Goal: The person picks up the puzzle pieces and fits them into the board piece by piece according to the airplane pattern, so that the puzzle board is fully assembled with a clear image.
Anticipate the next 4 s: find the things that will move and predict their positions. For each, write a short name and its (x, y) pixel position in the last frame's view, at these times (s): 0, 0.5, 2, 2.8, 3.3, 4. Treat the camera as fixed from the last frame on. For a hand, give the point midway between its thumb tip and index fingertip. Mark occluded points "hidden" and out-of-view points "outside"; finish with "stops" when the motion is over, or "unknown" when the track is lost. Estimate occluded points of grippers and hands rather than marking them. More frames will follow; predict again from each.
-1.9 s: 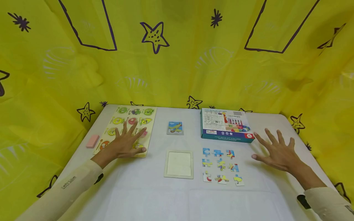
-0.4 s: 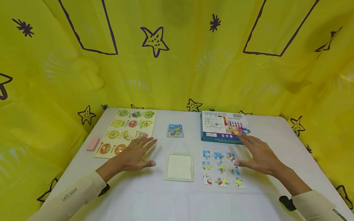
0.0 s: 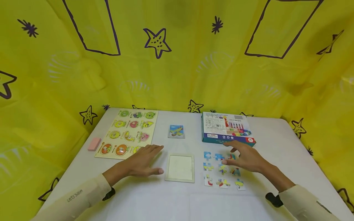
blue sky corner puzzle piece: (207, 155) (207, 155) (207, 156) (207, 155) (206, 155) (196, 158)
left hand: (166, 159) (171, 164) stops
right hand: (226, 153) (212, 153) (209, 156) (208, 156) (208, 156) (196, 158)

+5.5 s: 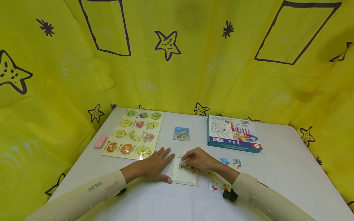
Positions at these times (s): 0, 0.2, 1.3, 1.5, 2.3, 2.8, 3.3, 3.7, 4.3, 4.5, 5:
right hand: (184, 164) (184, 163) (184, 162) (183, 162) (182, 162) (181, 162) (183, 160) (196, 157) (222, 158) (226, 160) (228, 163)

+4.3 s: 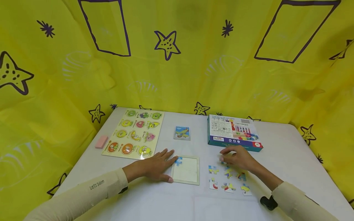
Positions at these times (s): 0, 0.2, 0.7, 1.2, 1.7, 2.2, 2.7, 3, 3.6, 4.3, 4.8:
blue sky edge puzzle piece: (222, 160) (222, 160) (222, 160) (225, 161) (225, 160) (220, 158) (209, 160) (203, 160) (192, 163) (190, 162) (188, 160)
right hand: (222, 157) (226, 159) (228, 162) (228, 162) (228, 162) (223, 161) (211, 161) (205, 161) (196, 163) (194, 162) (192, 160)

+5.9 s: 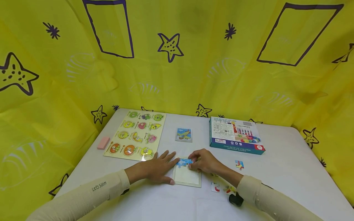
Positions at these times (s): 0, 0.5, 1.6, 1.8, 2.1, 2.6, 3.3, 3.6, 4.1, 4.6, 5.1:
puzzle piece with red airplane tail: (240, 165) (240, 165) (240, 165) (240, 165) (240, 165) (240, 165) (240, 165) (240, 164) (240, 164) (238, 161) (223, 162)
right hand: (191, 164) (191, 164) (201, 161) (208, 159) (218, 158) (233, 160) (242, 164) (243, 165) (243, 166) (238, 161) (224, 161)

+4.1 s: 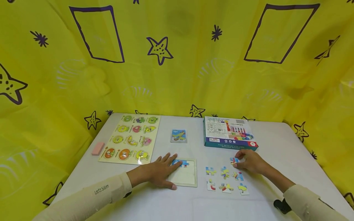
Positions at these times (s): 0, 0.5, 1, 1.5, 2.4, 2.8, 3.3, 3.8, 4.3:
puzzle piece with red airplane tail: (234, 161) (231, 159) (217, 161) (201, 163) (191, 164) stops
right hand: (237, 163) (233, 158) (218, 160) (205, 162) (194, 164) (195, 165) (194, 166) (194, 165) (203, 165)

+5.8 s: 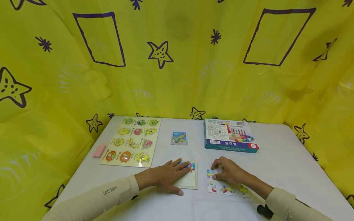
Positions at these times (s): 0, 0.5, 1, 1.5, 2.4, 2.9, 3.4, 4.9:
blue and yellow edge puzzle piece: (211, 174) (211, 173) (209, 173) (206, 171) (194, 173) (188, 173) (183, 173) (176, 173)
right hand: (215, 175) (214, 175) (214, 174) (209, 172) (196, 172) (190, 172) (186, 174) (180, 175)

